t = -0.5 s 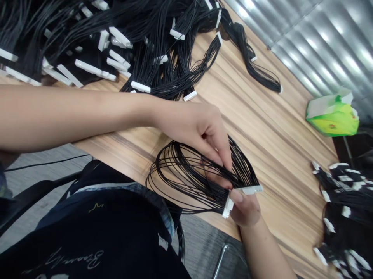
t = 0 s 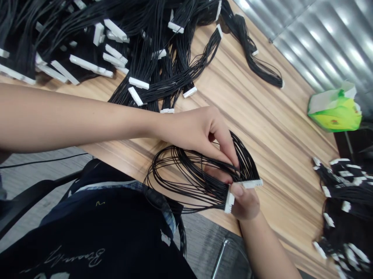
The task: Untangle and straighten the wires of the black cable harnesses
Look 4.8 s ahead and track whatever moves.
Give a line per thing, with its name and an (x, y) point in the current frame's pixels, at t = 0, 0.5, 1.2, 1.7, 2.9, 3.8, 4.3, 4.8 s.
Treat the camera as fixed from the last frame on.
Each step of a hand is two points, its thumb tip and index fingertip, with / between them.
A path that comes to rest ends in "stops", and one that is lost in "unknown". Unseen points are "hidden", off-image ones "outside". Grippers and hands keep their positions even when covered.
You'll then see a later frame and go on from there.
black wire harness with white connectors: (203, 170) (268, 132) (267, 131) (261, 131) (266, 129) (247, 136) (241, 135) (260, 132)
left hand: (230, 164)/(241, 174) (243, 138)/(251, 145) (228, 146)/(237, 158) (220, 147)/(228, 151) (242, 164)/(216, 159) (231, 138)/(227, 141) (240, 140)/(247, 153) (240, 144)/(233, 154)

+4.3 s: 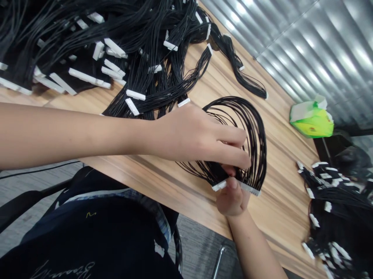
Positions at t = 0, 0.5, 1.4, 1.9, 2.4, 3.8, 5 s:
black wire harness with white connectors: (230, 144) (247, 141) (243, 138) (242, 136) (215, 158) (199, 185) (253, 141)
left hand: (229, 149)/(237, 160) (230, 152)/(225, 161) (229, 163)/(213, 154) (225, 141)/(221, 138) (236, 148)/(237, 149) (216, 173)/(228, 190) (223, 156)/(228, 165)

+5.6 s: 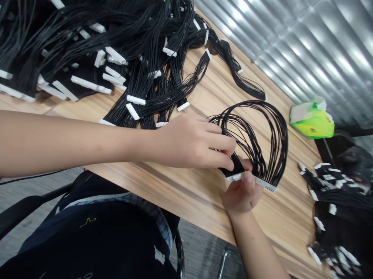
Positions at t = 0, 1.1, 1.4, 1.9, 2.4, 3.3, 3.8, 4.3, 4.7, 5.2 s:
black wire harness with white connectors: (252, 144) (248, 138) (249, 142) (250, 145) (244, 145) (240, 140) (206, 158) (192, 178) (195, 183) (189, 184)
left hand: (226, 157)/(227, 161) (232, 173)/(209, 164) (223, 153)/(227, 148) (212, 151)/(226, 162) (227, 162)/(219, 159) (225, 152)/(228, 144) (233, 150)/(224, 151) (215, 169)/(219, 179) (227, 179)/(235, 185) (220, 175)/(223, 184)

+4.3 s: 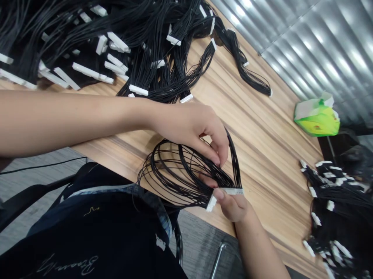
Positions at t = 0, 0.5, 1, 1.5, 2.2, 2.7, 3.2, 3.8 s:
black wire harness with white connectors: (194, 170) (197, 175) (190, 176) (257, 138) (249, 140) (244, 140) (244, 132) (239, 135)
left hand: (217, 161)/(221, 172) (229, 171)/(236, 177) (222, 168)/(225, 176) (232, 149)/(243, 163) (227, 153)/(227, 161) (228, 157)/(225, 155) (231, 176)/(199, 158) (228, 145)/(222, 143)
right hand: (214, 191)/(209, 195) (221, 190)/(208, 194) (216, 184)/(197, 192) unknown

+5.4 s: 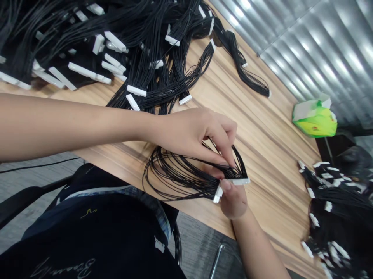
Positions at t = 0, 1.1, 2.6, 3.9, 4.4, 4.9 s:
black wire harness with white connectors: (197, 169) (251, 146) (235, 141) (195, 178) (210, 165) (249, 143)
left hand: (226, 162)/(235, 170) (241, 161)/(220, 160) (231, 128)/(224, 131) (220, 169)/(222, 177) (237, 145)/(236, 149) (228, 151)/(227, 158)

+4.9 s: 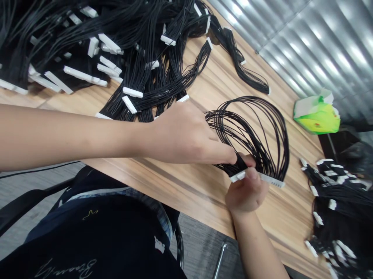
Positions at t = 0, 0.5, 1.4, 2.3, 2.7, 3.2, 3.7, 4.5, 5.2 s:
black wire harness with white connectors: (248, 142) (245, 142) (244, 136) (238, 140) (235, 138) (239, 136) (242, 139) (234, 139) (235, 141)
left hand: (226, 152)/(225, 158) (227, 152)/(227, 160) (232, 168)/(220, 167) (230, 149)/(222, 155) (222, 152)/(218, 148) (231, 173)/(207, 157) (215, 201)/(186, 173) (228, 156)/(230, 150) (228, 153)/(225, 151)
right hand: (248, 170)/(233, 167) (242, 168)/(229, 163) (249, 159)/(233, 153) (236, 164)/(224, 158) (233, 163)/(224, 151) (241, 160)/(226, 156) (249, 160)/(232, 157) (234, 164)/(219, 160) (234, 165)/(223, 156)

